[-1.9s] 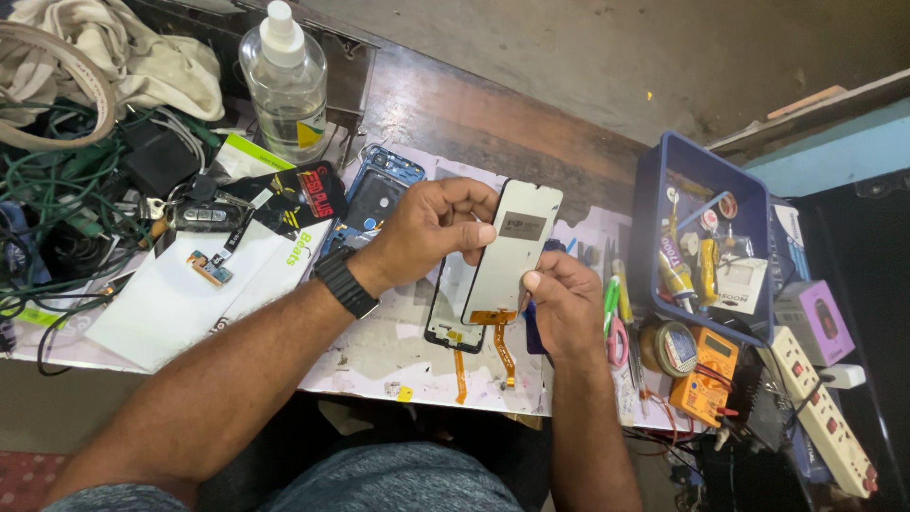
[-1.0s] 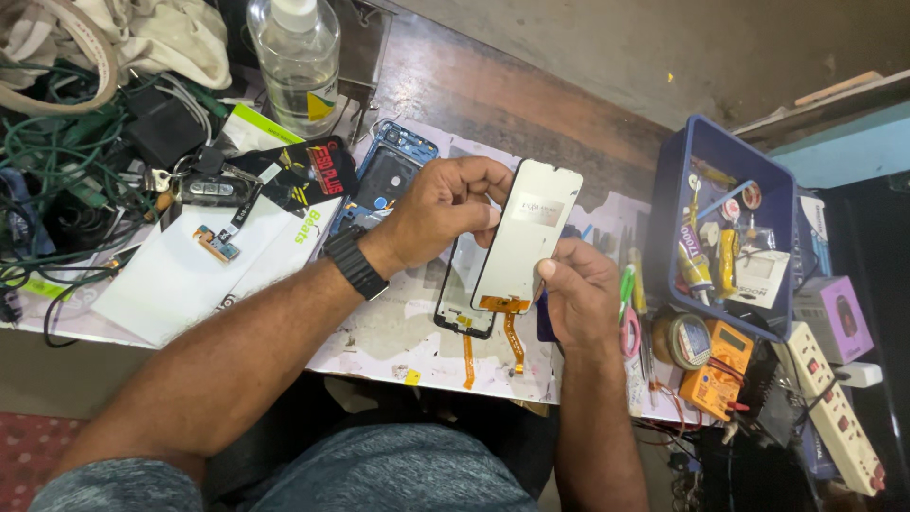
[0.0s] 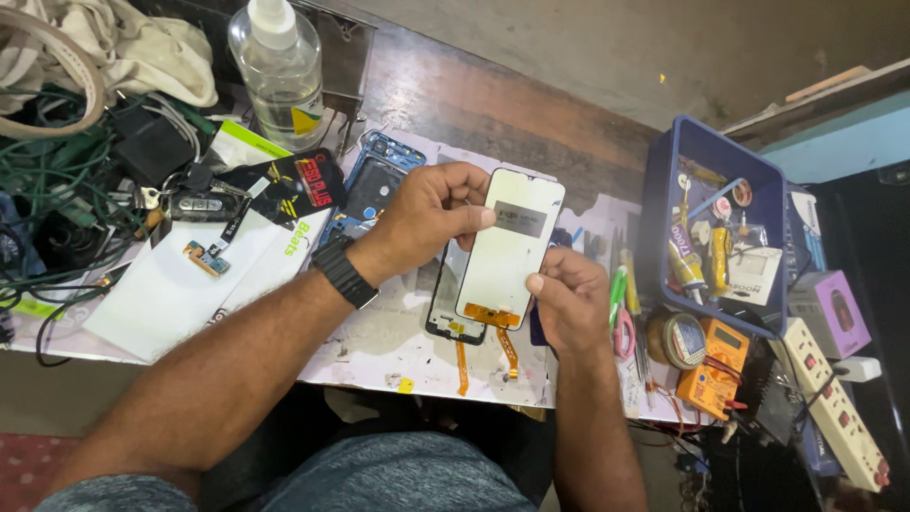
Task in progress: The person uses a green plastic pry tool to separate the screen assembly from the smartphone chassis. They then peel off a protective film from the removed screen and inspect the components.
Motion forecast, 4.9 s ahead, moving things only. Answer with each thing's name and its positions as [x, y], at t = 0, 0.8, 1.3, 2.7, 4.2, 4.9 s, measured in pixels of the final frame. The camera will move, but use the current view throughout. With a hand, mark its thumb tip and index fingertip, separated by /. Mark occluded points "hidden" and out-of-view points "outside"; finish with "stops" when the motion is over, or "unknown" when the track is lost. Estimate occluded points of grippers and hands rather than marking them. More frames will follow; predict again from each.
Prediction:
phone display panel with silver back and orange connector: [510, 247] [509, 250] [497, 222] [506, 244] [506, 252] [501, 255]
left hand: [490, 217]/[498, 201] [490, 218]/[496, 205] [473, 190]/[473, 180] [484, 213]/[491, 201] [489, 220]/[494, 208] [492, 235]/[497, 219]
right hand: [534, 280]/[528, 266] [537, 278]/[526, 267] [558, 262]/[549, 257] [528, 286]/[527, 263] [527, 289]/[523, 268] [524, 280]/[519, 269]

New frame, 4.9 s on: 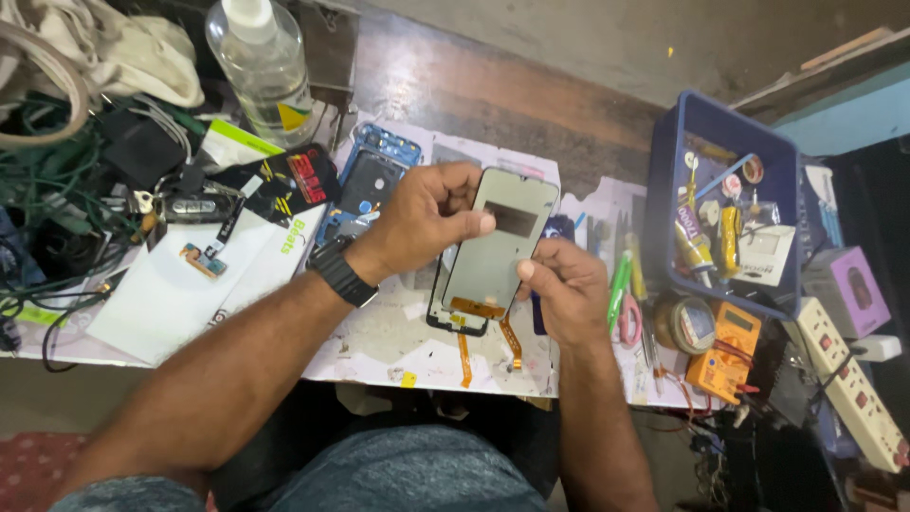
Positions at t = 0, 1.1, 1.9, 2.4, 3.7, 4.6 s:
phone display panel with silver back and orange connector: [500, 243] [494, 252] [494, 252] [489, 235] [492, 230] [500, 224]
left hand: [490, 224]/[495, 207] [488, 216]/[497, 208] [486, 217]/[499, 206] [471, 181]/[483, 169] [472, 182]/[487, 164] [478, 205]/[496, 175]

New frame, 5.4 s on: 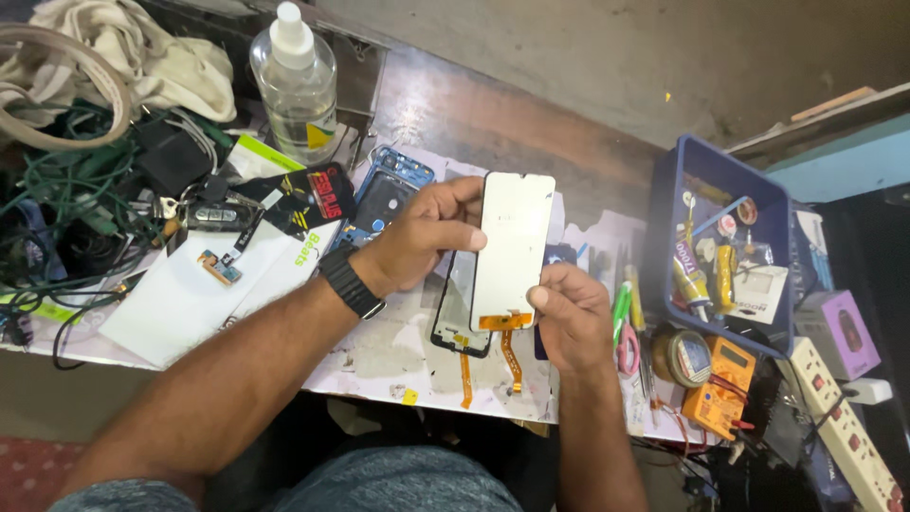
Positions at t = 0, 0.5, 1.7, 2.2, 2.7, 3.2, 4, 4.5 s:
phone display panel with silver back and orange connector: [512, 252] [507, 261] [513, 251] [527, 280] [527, 282] [513, 254] [471, 223] [552, 174]
left hand: [481, 241]/[517, 198] [481, 262]/[529, 203] [514, 278]/[520, 210] [521, 320]/[542, 252] [519, 322]/[538, 257] [506, 253]/[528, 212] [475, 186]/[486, 177] [454, 177]/[460, 173]
right hand: [540, 293]/[533, 283] [532, 298]/[517, 282] [513, 310]/[539, 241] [557, 304]/[577, 235] [553, 299]/[575, 241] [548, 290]/[563, 233] [543, 259]/[559, 231] [571, 176]/[585, 147]

